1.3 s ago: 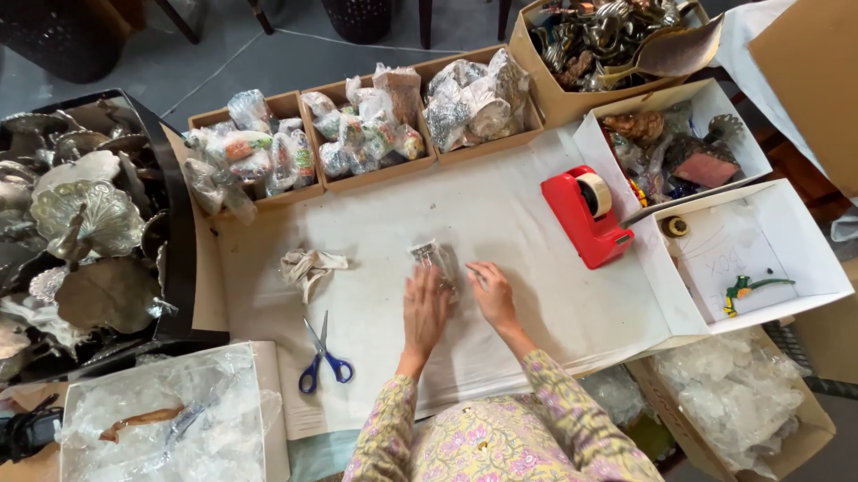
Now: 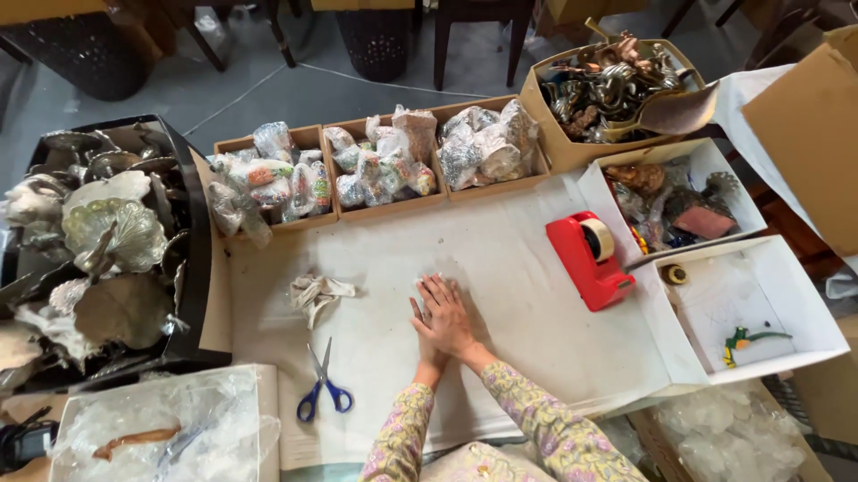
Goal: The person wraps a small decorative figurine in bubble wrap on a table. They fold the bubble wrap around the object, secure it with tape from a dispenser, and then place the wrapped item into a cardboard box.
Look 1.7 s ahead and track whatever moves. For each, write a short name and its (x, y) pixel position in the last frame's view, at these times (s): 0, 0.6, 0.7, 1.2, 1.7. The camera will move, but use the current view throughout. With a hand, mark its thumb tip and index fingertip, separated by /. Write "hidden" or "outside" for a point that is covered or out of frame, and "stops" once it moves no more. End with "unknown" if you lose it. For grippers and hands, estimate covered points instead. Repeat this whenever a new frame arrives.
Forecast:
left hand: (459, 310)/(448, 282) (436, 325)/(405, 290) (435, 310)/(399, 283) (452, 304)/(440, 279) (460, 315)/(432, 290)
right hand: (417, 314)/(418, 278) (486, 280)/(495, 287) (492, 274)/(498, 279) (456, 283)/(455, 276) (470, 287)/(478, 274)

